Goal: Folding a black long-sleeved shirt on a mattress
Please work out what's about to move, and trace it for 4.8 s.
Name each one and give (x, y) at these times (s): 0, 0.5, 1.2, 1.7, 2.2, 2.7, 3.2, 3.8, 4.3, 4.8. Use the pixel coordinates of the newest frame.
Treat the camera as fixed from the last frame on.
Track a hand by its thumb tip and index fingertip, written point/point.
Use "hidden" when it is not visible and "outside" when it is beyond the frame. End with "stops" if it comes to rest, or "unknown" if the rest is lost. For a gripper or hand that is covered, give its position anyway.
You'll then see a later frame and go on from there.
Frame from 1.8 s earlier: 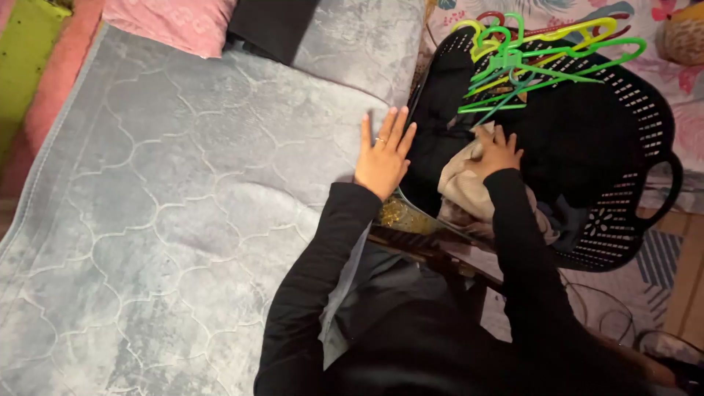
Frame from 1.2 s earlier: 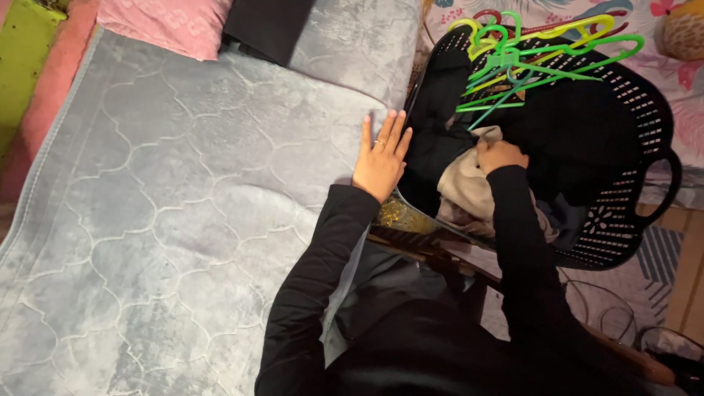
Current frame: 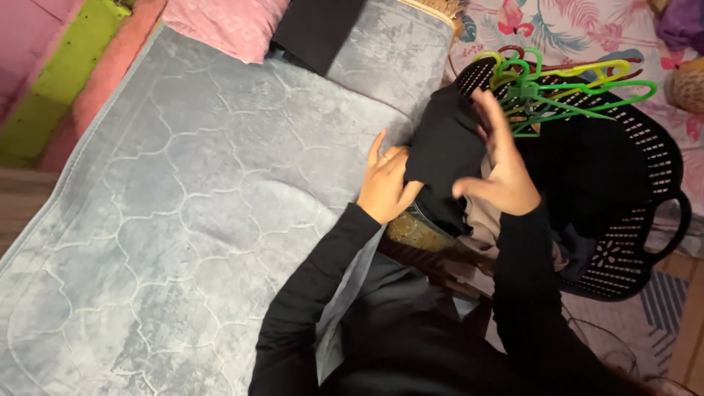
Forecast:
black long-sleeved shirt: (444, 148) (373, 139) (65, 267) (114, 335) (65, 369) (154, 318) (146, 334) (110, 203) (110, 270) (118, 301)
left hand: (421, 177)/(419, 154) (363, 168)/(340, 157) outside outside (24, 376)/outside (56, 378)/(12, 393) outside outside (20, 325)/(1, 323) (117, 381)/(95, 389)
right hand: (455, 179)/(488, 96) (435, 202)/(448, 181) (366, 107)/(379, 91) (264, 183)/(254, 169) (151, 275)/(106, 272) (285, 315)/(256, 313) (223, 281)/(199, 247) (245, 196)/(239, 174) (225, 265)/(206, 255) (247, 349)/(194, 366)

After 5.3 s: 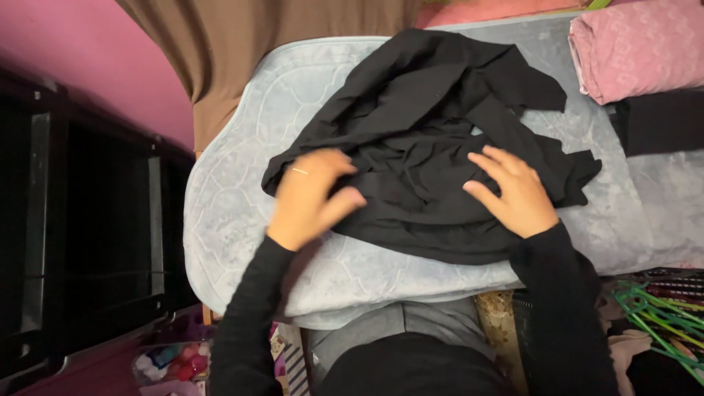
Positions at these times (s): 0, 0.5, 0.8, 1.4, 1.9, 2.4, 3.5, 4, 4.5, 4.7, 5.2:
black long-sleeved shirt: (435, 154) (429, 159) (427, 161) (447, 146) (435, 137) (438, 144) (416, 157) (407, 154) (408, 163) (406, 163) (399, 156)
left hand: (360, 200)/(347, 169) (352, 261)/(356, 234) (375, 185)/(367, 144) (323, 170)/(303, 123) (254, 156)/(249, 116) (398, 239)/(403, 195) (291, 210)/(300, 185) (329, 217)/(321, 201) (306, 218)/(284, 213) (267, 225)/(252, 219) (238, 144)/(228, 133)
right hand: (472, 183)/(475, 157) (485, 161)/(486, 143) (441, 150)/(465, 128) (573, 52)/(579, 37) (497, 143)/(490, 121) (536, 178)/(541, 145) (581, 178)/(619, 148) (541, 188)/(537, 164) (419, 214)/(421, 186) (457, 205)/(450, 176) (613, 136)/(635, 102)

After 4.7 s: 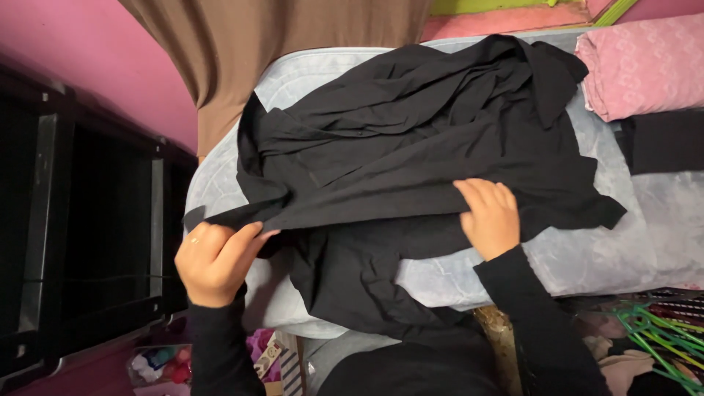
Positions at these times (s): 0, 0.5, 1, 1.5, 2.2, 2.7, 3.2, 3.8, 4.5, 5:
black long-sleeved shirt: (412, 171) (405, 163) (399, 161) (406, 164) (402, 166) (389, 171) (388, 168) stops
left hand: (272, 232)/(257, 226) (244, 150)/(233, 140) (214, 160)/(210, 156) (258, 167)/(238, 173) (273, 180)/(259, 169) (165, 181)/(146, 185) (304, 169)/(292, 142) (312, 166)/(299, 157) (296, 138)/(290, 133) (330, 162)/(310, 128)
right hand: (464, 213)/(457, 183) (625, 144)/(647, 109) (480, 251)/(480, 242) (475, 233)/(476, 207) (433, 206)/(433, 191) (435, 193)/(440, 189) (438, 183)/(442, 180) (434, 117)/(456, 112) (452, 82)/(460, 72) (415, 114)/(434, 76)

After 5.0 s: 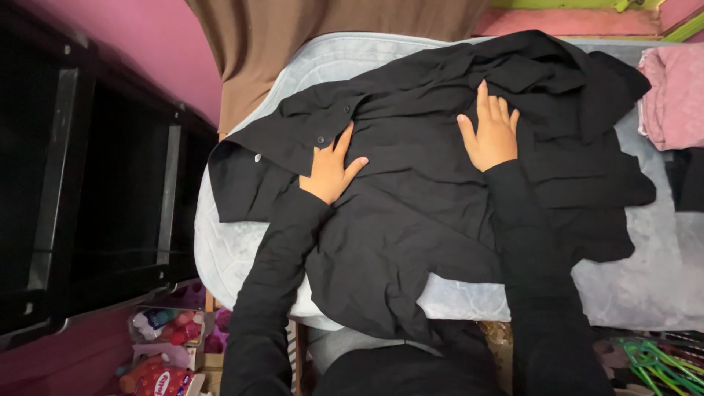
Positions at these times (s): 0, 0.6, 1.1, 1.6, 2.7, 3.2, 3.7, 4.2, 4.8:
black long-sleeved shirt: (424, 171) (423, 168) (423, 166) (444, 167) (449, 174) (448, 185) (444, 189) (450, 172) (439, 151)
left hand: (365, 159)/(349, 122) (419, 218)/(417, 171) (422, 218)/(413, 167) (416, 289)/(411, 277) (374, 243)/(362, 235) (402, 306)/(415, 294) (368, 197)/(360, 169) (325, 151)/(298, 139) (287, 77)/(281, 69)
right hand: (460, 120)/(486, 83) (461, 125)/(485, 87) (440, 219)/(438, 187) (575, 258)/(580, 238) (590, 216)/(665, 197) outside (645, 228)/(656, 221) (640, 120)/(646, 121) (615, 129)/(628, 127)

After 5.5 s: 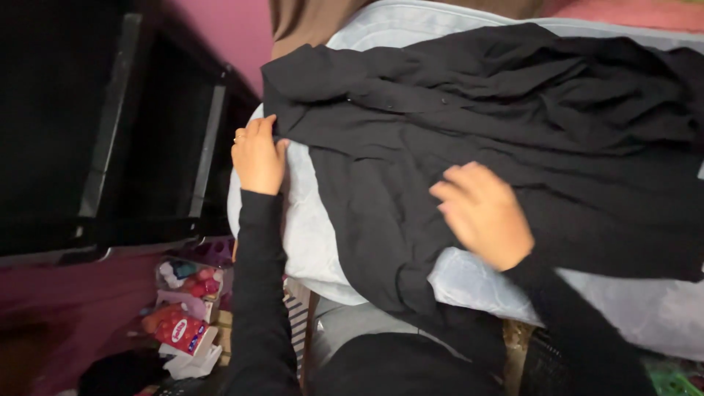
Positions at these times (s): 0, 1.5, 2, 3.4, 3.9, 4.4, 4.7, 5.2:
left hand: (286, 144)/(273, 118) (358, 163)/(344, 149) (431, 301)/(417, 263) (383, 114)/(372, 64) (349, 147)/(336, 128) (339, 121)/(321, 120) (411, 183)/(412, 149) (448, 246)/(454, 193)
right hand: (444, 209)/(440, 189) (491, 267)/(495, 243) (593, 287)/(589, 262) (605, 139)/(615, 124) (622, 191)/(639, 172) (700, 150)/(703, 145) (635, 153)/(666, 119) (641, 159)/(660, 156)

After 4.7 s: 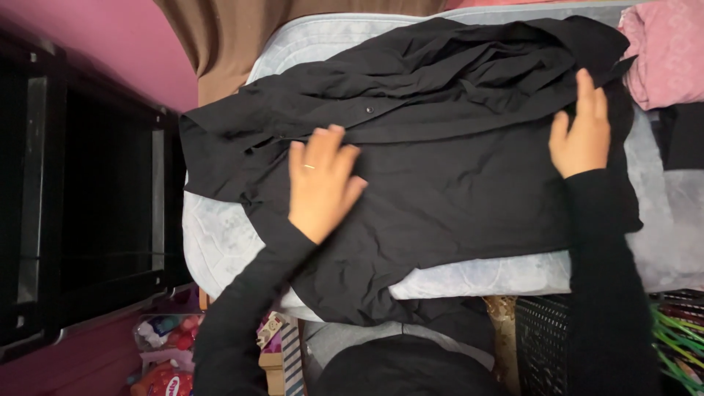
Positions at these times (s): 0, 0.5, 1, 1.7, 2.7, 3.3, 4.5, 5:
left hand: (359, 184)/(352, 150) (410, 237)/(405, 185) stops
right hand: (561, 115)/(580, 79) (571, 118)/(586, 112) (543, 126)/(566, 104) (446, 211)/(450, 182) (426, 212)/(431, 183) stops

